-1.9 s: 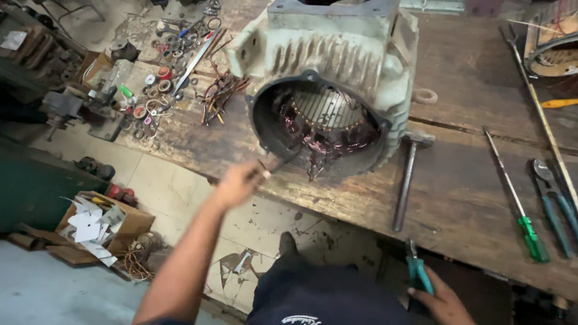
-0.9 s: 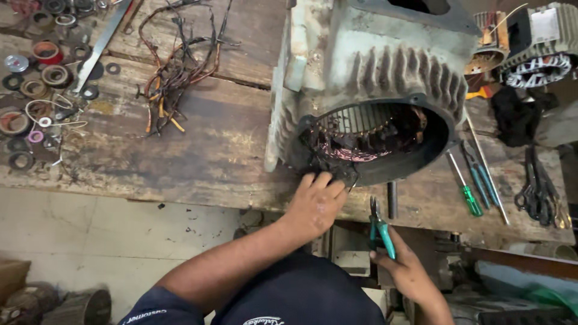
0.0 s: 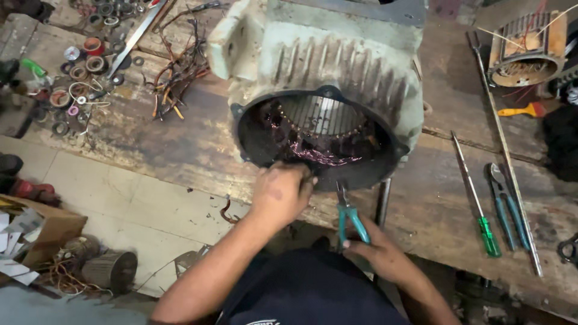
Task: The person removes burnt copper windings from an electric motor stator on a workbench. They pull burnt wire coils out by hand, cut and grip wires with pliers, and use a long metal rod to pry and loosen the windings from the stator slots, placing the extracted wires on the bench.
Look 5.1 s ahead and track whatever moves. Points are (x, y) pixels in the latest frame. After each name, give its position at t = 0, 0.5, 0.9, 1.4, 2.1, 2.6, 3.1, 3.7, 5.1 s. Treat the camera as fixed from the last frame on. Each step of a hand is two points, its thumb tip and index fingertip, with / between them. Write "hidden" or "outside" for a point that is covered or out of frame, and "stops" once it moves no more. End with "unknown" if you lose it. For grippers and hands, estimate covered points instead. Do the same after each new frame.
teal-handled cutting pliers: (348, 217) (324, 180) (330, 180) (347, 215) (330, 182) (331, 180) (343, 194) (355, 230) (337, 248)
burnt wire with orange sleeve: (257, 194) hidden hidden hidden hidden hidden hidden (261, 199) (310, 177)
thin dark burnt wire: hidden hidden hidden hidden hidden hidden hidden (299, 195) (327, 203)
left hand: (309, 182)/(306, 177) (311, 149)/(305, 150) (311, 155)/(306, 154) (311, 150)/(305, 151) (310, 158)/(306, 156) (313, 167)/(307, 164) (295, 189)/(294, 184) (300, 227)/(311, 214) (317, 159)/(321, 173)
right hand: (349, 244)/(346, 214) (325, 190)/(312, 180) (329, 188)/(318, 188) (339, 212)/(333, 218) (338, 195)/(325, 187) (346, 179)/(325, 173) (351, 206)/(331, 208) (358, 248)/(348, 238) (333, 264)/(340, 267)

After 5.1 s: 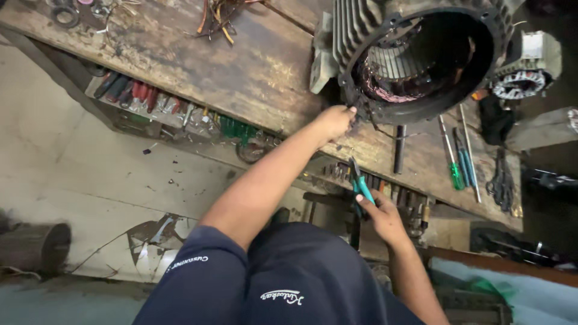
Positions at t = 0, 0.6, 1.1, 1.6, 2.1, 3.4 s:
teal-handled cutting pliers: (360, 186) (383, 216) (402, 200) (424, 160) (402, 152) (390, 119)
burnt wire with orange sleeve: (352, 119) (352, 126) (356, 150) (368, 148) (344, 140) (365, 132)
left hand: (364, 102)/(360, 117) (355, 132)/(350, 134) (357, 157)/(351, 158) (394, 156)/(383, 155) (355, 129)/(355, 136) (382, 149)/(371, 133)
right hand: (359, 198)/(360, 203) (381, 226)/(379, 227) (406, 214)/(399, 214) (430, 179)/(421, 176) (414, 163)/(403, 162) (394, 129)/(409, 129)

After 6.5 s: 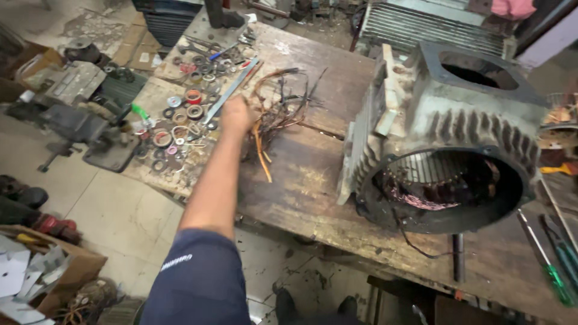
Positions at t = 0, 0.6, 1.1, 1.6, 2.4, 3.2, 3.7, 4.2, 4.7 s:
teal-handled cutting pliers: hidden (439, 314) (428, 279) (405, 266) (415, 231) (413, 217) (402, 208) (408, 278) (393, 274)
thin dark burnt wire: (417, 250) (417, 250) (374, 238) (372, 245) (347, 243) (350, 239) (352, 244) (274, 270) (271, 130)
left hand: (257, 100)/(245, 95) (380, 241)/(378, 245) (344, 237)/(353, 239) (345, 233)/(345, 244) (354, 249)/(346, 249) (355, 252)/(347, 252) (354, 255)/(345, 255) (261, 261)/(263, 256) (268, 138)/(264, 128)

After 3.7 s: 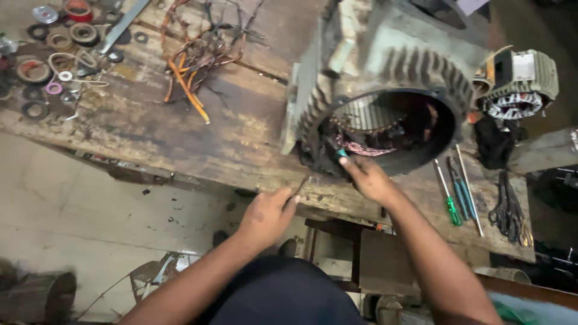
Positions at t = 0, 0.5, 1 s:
teal-handled cutting pliers: (340, 154) (342, 218) (328, 216)
thin dark burnt wire: (296, 192) (205, 226) (194, 63)
left hand: (296, 202)/(288, 203) (196, 219)/(198, 213) (195, 75)/(188, 61)
right hand: (344, 162)/(352, 174) (352, 221)/(344, 229) (327, 219)/(329, 225)

